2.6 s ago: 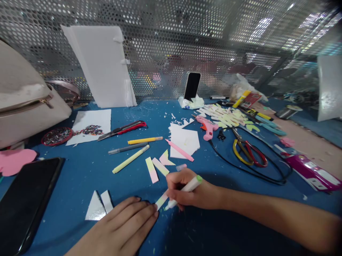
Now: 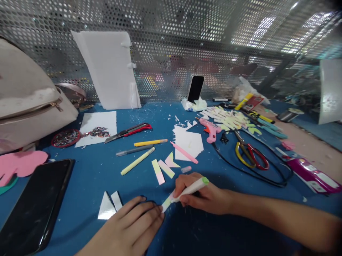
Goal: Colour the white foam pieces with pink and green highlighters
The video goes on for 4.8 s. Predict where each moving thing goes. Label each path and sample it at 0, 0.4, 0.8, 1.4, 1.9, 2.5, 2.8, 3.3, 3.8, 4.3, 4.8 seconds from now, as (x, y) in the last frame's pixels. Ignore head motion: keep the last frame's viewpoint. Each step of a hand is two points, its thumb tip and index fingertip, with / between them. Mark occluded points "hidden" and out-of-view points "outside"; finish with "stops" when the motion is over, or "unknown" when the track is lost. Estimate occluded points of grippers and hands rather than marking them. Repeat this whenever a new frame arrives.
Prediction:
white highlighter with green ends: (186, 192) (193, 195) (188, 181) (196, 197) (190, 199) (191, 198) (191, 192) (196, 204) (196, 202) (191, 201) (191, 199)
pink and green foam strip: (168, 202) (170, 203) (170, 204) (171, 204) (171, 204) (176, 210) (174, 210) (175, 218) (173, 222) (172, 222) (177, 231)
left hand: (154, 234)/(166, 219) (148, 237)/(168, 221) (143, 233)/(168, 220) (146, 235)/(170, 221) (147, 236)/(169, 221) (144, 232)/(170, 221) (143, 232)/(167, 222) (139, 224)/(164, 211) (140, 225)/(164, 213) outside/(177, 245) outside/(181, 246)
right hand: (181, 202)/(176, 200) (183, 207)/(179, 205) (180, 187)/(179, 193) (192, 189)/(185, 204) (183, 194)/(183, 200) (184, 194)/(184, 201) (184, 187)/(182, 195) (189, 203)/(183, 209) (194, 201)/(181, 205) (189, 211)/(171, 203) (190, 206)/(173, 201)

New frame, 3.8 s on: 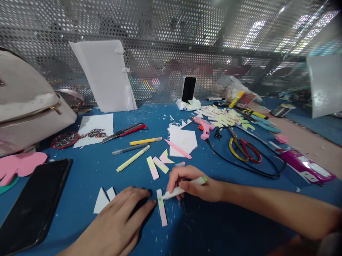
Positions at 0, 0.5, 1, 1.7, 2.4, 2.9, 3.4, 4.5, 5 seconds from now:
pink and green foam strip: (162, 208) (162, 210) (167, 219) (166, 216) (163, 212) (163, 209) stops
left hand: (133, 216)/(156, 204) (152, 243)/(168, 233) (153, 243)/(172, 233) (148, 239)/(166, 222) (154, 251)/(159, 224) (147, 241)/(159, 218) stops
right hand: (180, 187)/(171, 194) (176, 196)/(161, 192) (176, 191)/(163, 191) (176, 192)/(163, 193) (175, 189)/(165, 193) (177, 179)/(181, 192) (176, 183)/(182, 198) stops

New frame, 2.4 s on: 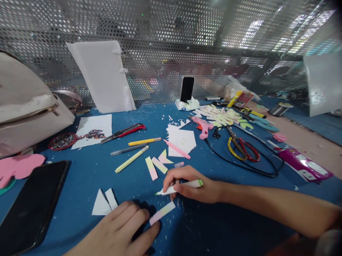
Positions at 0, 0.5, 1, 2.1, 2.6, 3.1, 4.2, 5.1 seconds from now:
white highlighter with green ends: (180, 188) (186, 188) (186, 191) (186, 192) (183, 188) (182, 184) (188, 190) (186, 194)
pink and green foam strip: (162, 213) (162, 209) (162, 209) (162, 208) (162, 208) (161, 204) stops
left hand: (153, 252)/(159, 225) (146, 242)/(158, 218) (145, 240)/(160, 218) (144, 239)/(159, 217) (145, 240)/(160, 218) (146, 238)/(159, 215) (144, 230)/(158, 215) (144, 229)/(159, 214)
right hand: (174, 189)/(164, 193) (176, 179)/(180, 192) (175, 183)/(181, 198) (175, 183)/(181, 200) (175, 182)/(179, 198) (180, 188)/(163, 185) (170, 192)/(177, 197) (168, 202)/(174, 202)

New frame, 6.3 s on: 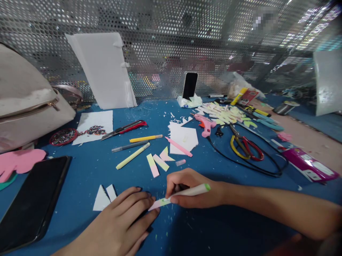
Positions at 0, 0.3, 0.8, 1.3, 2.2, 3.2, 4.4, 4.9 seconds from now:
right hand: (171, 204)/(171, 202) (172, 201)/(175, 202) (173, 196)/(178, 200) (172, 193)/(178, 198) (171, 197)/(177, 200) (172, 194)/(179, 200) (171, 190)/(177, 198) (170, 191)/(176, 196)

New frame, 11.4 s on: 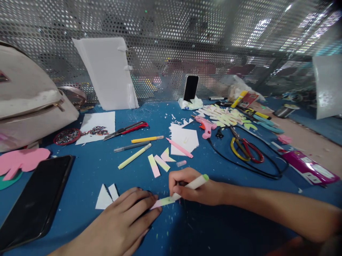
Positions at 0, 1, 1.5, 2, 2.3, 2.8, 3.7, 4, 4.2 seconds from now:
right hand: (173, 193)/(176, 199) (175, 186)/(178, 198) (174, 186)/(179, 198) stops

